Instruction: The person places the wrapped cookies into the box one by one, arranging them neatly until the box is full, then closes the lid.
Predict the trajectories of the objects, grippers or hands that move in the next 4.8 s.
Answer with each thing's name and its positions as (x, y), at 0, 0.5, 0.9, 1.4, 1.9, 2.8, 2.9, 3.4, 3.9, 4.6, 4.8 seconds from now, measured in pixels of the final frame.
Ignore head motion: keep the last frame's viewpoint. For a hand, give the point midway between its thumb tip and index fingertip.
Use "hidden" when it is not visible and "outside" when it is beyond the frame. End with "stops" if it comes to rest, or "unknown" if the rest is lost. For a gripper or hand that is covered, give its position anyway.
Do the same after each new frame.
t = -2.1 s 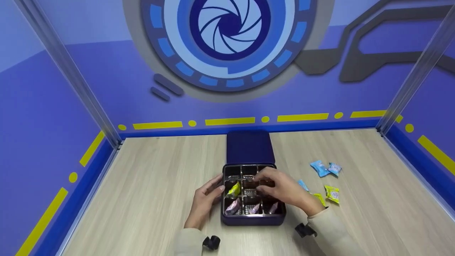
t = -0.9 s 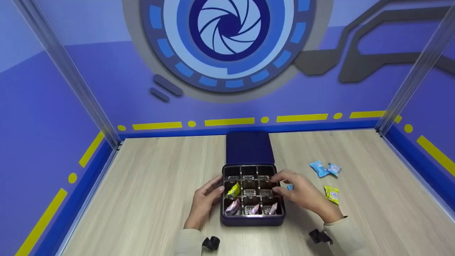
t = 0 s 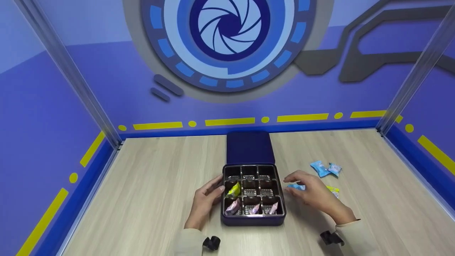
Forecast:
right hand: (287, 188) (293, 189) (299, 190) (304, 193) (307, 196) (310, 201) (311, 201) (312, 201) stops

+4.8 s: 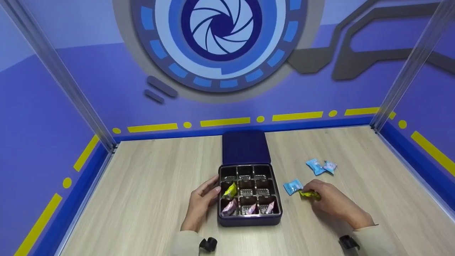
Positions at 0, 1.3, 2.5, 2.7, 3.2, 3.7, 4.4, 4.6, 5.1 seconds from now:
yellow wrapped cookie: (308, 194) (308, 190) (306, 189) (303, 189) (300, 188) (295, 185) (289, 182) (288, 181) (281, 178)
right hand: (311, 199) (308, 193) (304, 192) (302, 192) (299, 191) (293, 189) (287, 185) (286, 184) (281, 181)

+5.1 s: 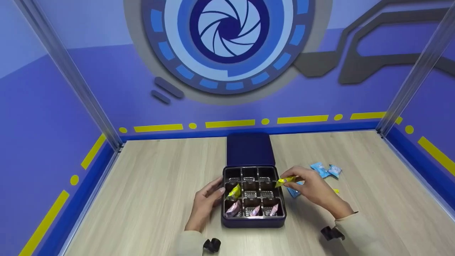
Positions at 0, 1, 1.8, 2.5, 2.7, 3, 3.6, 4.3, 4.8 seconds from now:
yellow wrapped cookie: (285, 181) (268, 182) (257, 185) (254, 186) (253, 186) (252, 186) (251, 187) stops
right hand: (285, 184) (268, 186) (257, 188) (254, 189) stops

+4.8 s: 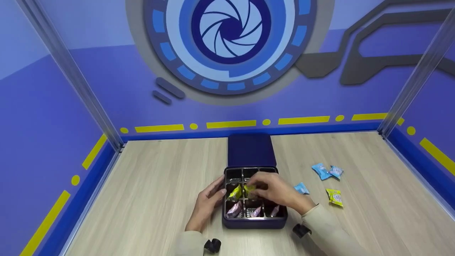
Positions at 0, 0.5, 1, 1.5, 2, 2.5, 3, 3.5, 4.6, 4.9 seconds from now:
right hand: (252, 191) (255, 189) (261, 188) (269, 186) (280, 185) (290, 186) (299, 188) (308, 189) (326, 192) (328, 196)

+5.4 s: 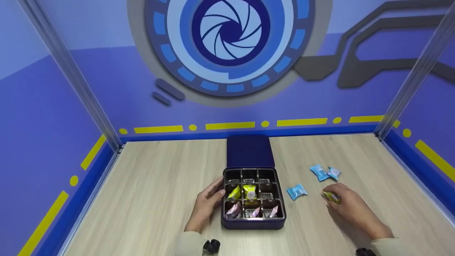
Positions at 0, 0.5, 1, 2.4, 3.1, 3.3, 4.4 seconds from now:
yellow wrapped cookie: (331, 196) (330, 195) (332, 194) (329, 193) (323, 193) (320, 192) (305, 188)
right hand: (327, 199) (333, 200) (333, 198) (330, 196) (322, 195) (321, 195) (306, 191)

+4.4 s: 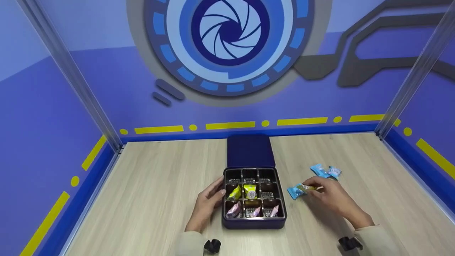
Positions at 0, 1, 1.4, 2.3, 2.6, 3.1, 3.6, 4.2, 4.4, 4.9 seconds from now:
yellow wrapped cookie: (306, 188) (294, 185) (290, 183) (278, 186) (276, 188) (274, 189) (273, 190) (272, 191) stops
right hand: (307, 191) (295, 188) (291, 187) (279, 189) (276, 192) (274, 194) stops

